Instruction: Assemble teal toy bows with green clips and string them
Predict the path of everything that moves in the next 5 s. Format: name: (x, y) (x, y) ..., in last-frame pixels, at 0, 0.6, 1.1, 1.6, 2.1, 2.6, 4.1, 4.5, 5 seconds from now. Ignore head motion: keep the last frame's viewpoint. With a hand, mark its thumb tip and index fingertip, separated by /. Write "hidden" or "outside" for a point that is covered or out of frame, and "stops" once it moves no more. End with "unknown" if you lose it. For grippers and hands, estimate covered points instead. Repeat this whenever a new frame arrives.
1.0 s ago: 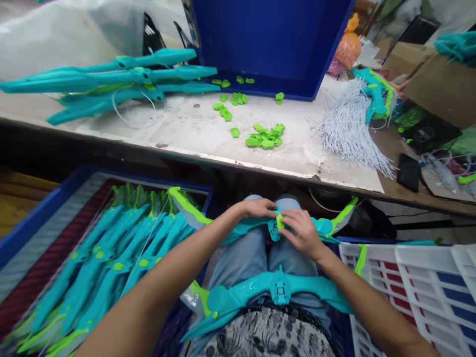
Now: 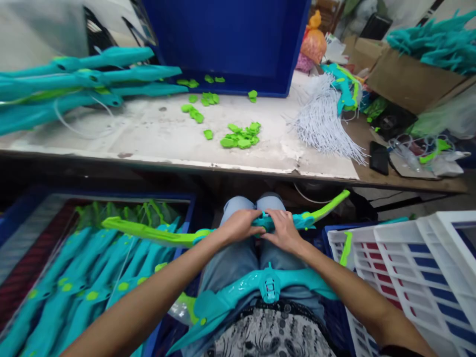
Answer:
teal toy bow with green tips: (269, 286) (268, 284) (269, 286) (271, 289) (265, 272) (266, 277) (260, 289) (263, 287) (258, 288)
small green clip: (265, 214) (255, 217) stops
small green clip: hidden hidden (285, 146) (292, 153) (298, 161) (277, 264) (264, 284) (267, 285) (267, 287)
left hand: (262, 229)/(261, 220) (265, 281)/(264, 261) (267, 315)/(268, 262) (256, 287)/(266, 269) (270, 270)/(265, 264) (271, 264)/(269, 263) (260, 279)/(266, 263) (269, 279)/(266, 266) (271, 287)/(265, 269)
right hand: (260, 235)/(262, 214) (242, 144)/(237, 138) (280, 146)/(284, 142) (295, 165)/(289, 158) (297, 163)/(296, 162) (280, 272)/(274, 264) (267, 293)/(261, 284) (264, 287)/(264, 261) (263, 291)/(260, 259)

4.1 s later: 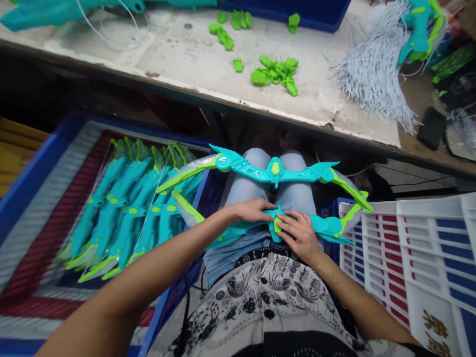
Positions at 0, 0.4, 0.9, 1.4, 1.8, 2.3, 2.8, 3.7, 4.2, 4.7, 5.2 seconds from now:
teal toy bow with green tips: (276, 225) (278, 225) (272, 226) (276, 234) (276, 224) (276, 213) stops
small green clip: hidden hidden hidden hidden hidden (298, 84) (313, 105) (280, 213) (276, 217) (276, 216) (277, 212)
left hand: (274, 221)/(279, 212) (282, 222)/(279, 215) (282, 230)/(277, 217) (274, 242)/(279, 223) (281, 230)/(276, 217) (283, 208)/(281, 195) (287, 208)/(282, 195) (284, 207)/(281, 209) (282, 215)/(278, 210) stops
right hand: (279, 232)/(274, 225) (277, 229)/(279, 209) (274, 232)/(275, 206) (277, 237)/(276, 214) (284, 183)/(283, 183) (302, 91)/(299, 88) (315, 106)/(318, 105) (281, 220)/(276, 209) (276, 220)/(275, 209) (271, 220)/(274, 196) (271, 222)/(272, 197)

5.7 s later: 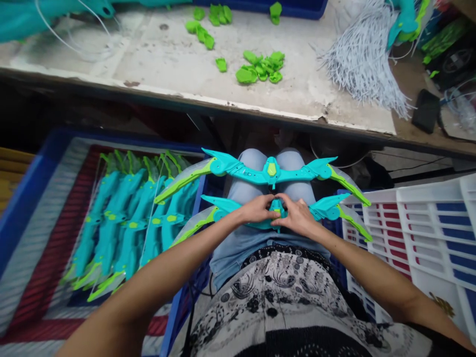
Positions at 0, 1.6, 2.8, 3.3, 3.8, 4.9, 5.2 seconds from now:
teal toy bow with green tips: (271, 172) (253, 170) (244, 176) stops
teal toy bow with green tips: (276, 210) (272, 210) (272, 210) (272, 210) (272, 210) (272, 210) (265, 215)
small green clip: (271, 169) (256, 171) stops
small green clip: (277, 210) hidden (256, 214) stops
white string: hidden hidden (400, 171) (383, 180) (373, 181) (360, 210) (353, 224)
white string: hidden hidden (374, 163) (375, 174) (365, 178) (364, 179) (388, 173)
left hand: (280, 216)/(281, 205) (257, 186)/(268, 173) (360, 217)/(362, 222) (352, 225)/(348, 227) (361, 225)/(359, 228) unknown

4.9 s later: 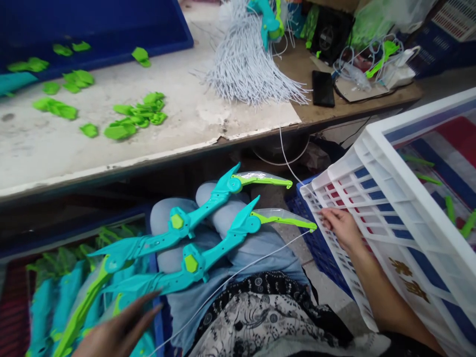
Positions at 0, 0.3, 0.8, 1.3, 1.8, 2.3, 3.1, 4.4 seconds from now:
teal toy bow with green tips: (178, 224) (178, 224) (178, 224) (178, 224) (182, 224) (186, 220) (222, 200) (221, 205)
white string: (257, 246) (245, 272) stops
white string: (294, 174) (300, 164) (297, 156) (307, 156) (299, 159) (196, 218) (120, 289) (120, 255)
right hand: (321, 209)/(318, 213) (314, 181)/(309, 186) (290, 176)/(286, 179) (294, 186)/(290, 188) (289, 190)/(288, 188) (289, 190)/(300, 168) (167, 233)/(148, 227) (166, 227)/(163, 223)

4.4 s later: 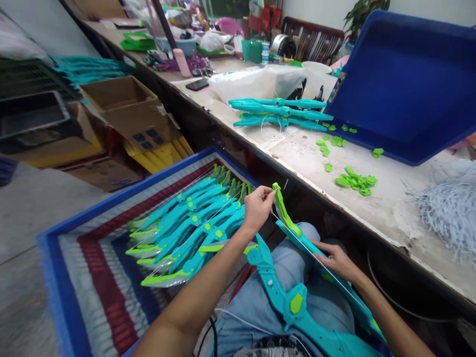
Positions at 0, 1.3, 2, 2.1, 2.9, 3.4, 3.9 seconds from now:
teal toy bow with green tips: (333, 272) (331, 275) (319, 279) (313, 277) (309, 277) (329, 285) (337, 291)
white string: (320, 264) (312, 267) (299, 270) (293, 270) (308, 269) (340, 287) (351, 286)
left hand: (276, 191)/(275, 195) (271, 199)/(272, 190) (269, 206)/(267, 203) (266, 207)/(266, 204) (267, 193)/(271, 197) (265, 197)/(265, 198) (266, 198)/(266, 199)
right hand: (313, 254)/(304, 241) (310, 259)/(303, 244) (268, 204)/(261, 201) (264, 203)/(261, 206) (262, 206)/(261, 208) (267, 198)/(264, 197) (268, 199)/(261, 195)

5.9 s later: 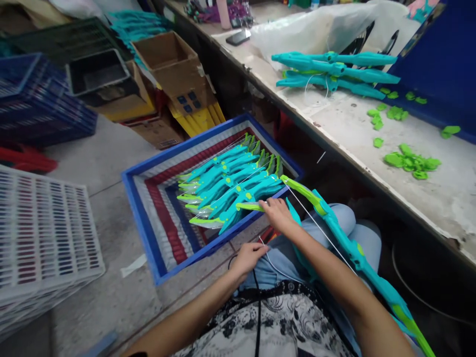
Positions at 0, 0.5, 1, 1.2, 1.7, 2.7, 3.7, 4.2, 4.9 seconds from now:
teal toy bow with green tips: (315, 273) (330, 289) (331, 290) (331, 289) (326, 290) (323, 283) (323, 276) (321, 285) (324, 287)
white string: (277, 270) (278, 273) (277, 271) (277, 270) (282, 260) (287, 256) (291, 259) (291, 263) (282, 277)
left hand: (272, 245)/(269, 251) (259, 199)/(255, 202) (262, 188)/(257, 193) (261, 187)/(256, 193) (265, 184)/(264, 182) (264, 190)/(265, 190) (261, 176)/(258, 180) (264, 185)/(263, 185) (256, 198)/(260, 205)
right hand: (263, 212)/(257, 201) (276, 213)/(272, 198) (278, 213)/(275, 197) (278, 213)/(275, 197) (274, 216)/(271, 200) (290, 142)/(289, 149) (260, 175)/(252, 176) (262, 181)/(257, 184) (260, 193)/(262, 200)

